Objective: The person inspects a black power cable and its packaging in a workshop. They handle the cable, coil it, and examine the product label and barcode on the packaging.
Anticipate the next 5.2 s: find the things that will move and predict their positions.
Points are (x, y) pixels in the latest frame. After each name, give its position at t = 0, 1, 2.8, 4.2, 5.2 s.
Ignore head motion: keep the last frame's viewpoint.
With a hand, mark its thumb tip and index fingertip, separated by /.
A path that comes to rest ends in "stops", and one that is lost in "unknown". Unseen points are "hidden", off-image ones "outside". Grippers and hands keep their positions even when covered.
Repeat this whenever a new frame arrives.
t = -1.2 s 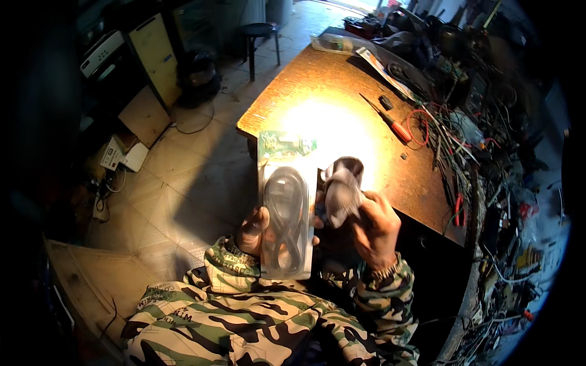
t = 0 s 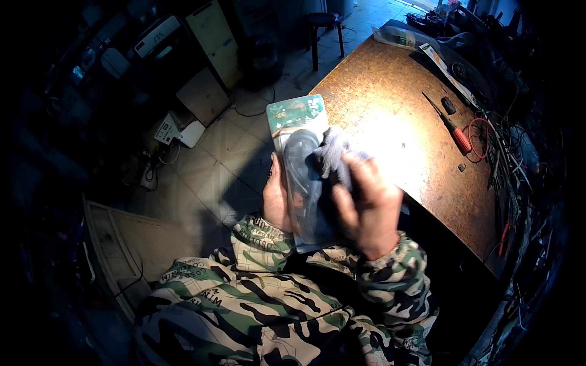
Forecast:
packaged black power cable: (304, 172) (255, 164) (287, 174) (278, 157) (299, 166)
gray cloth: (335, 154) (292, 255) (320, 265) (335, 201) (325, 237)
left hand: (263, 154)/(304, 144) (219, 141)/(259, 116) (269, 163)/(295, 150) (241, 162)/(291, 139) (262, 156)/(288, 144)
right hand: (343, 190)/(353, 159) (311, 274)/(312, 249) (334, 281)/(328, 256) (314, 228)/(304, 210) (306, 265)/(298, 247)

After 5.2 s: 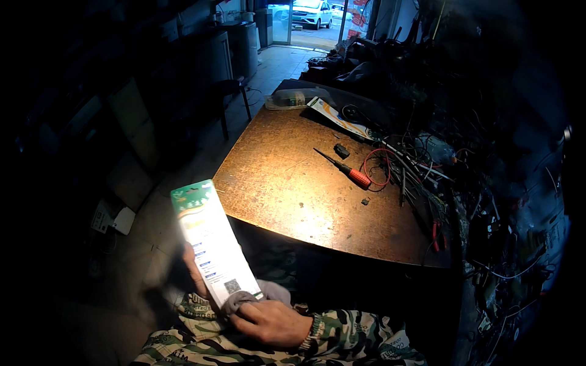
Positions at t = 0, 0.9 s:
packaged black power cable: (216, 245) (210, 188)
left hand: (183, 244)/(203, 228) (191, 185)/(219, 176)
right hand: (250, 323)/(237, 310) (328, 226)/(339, 202)

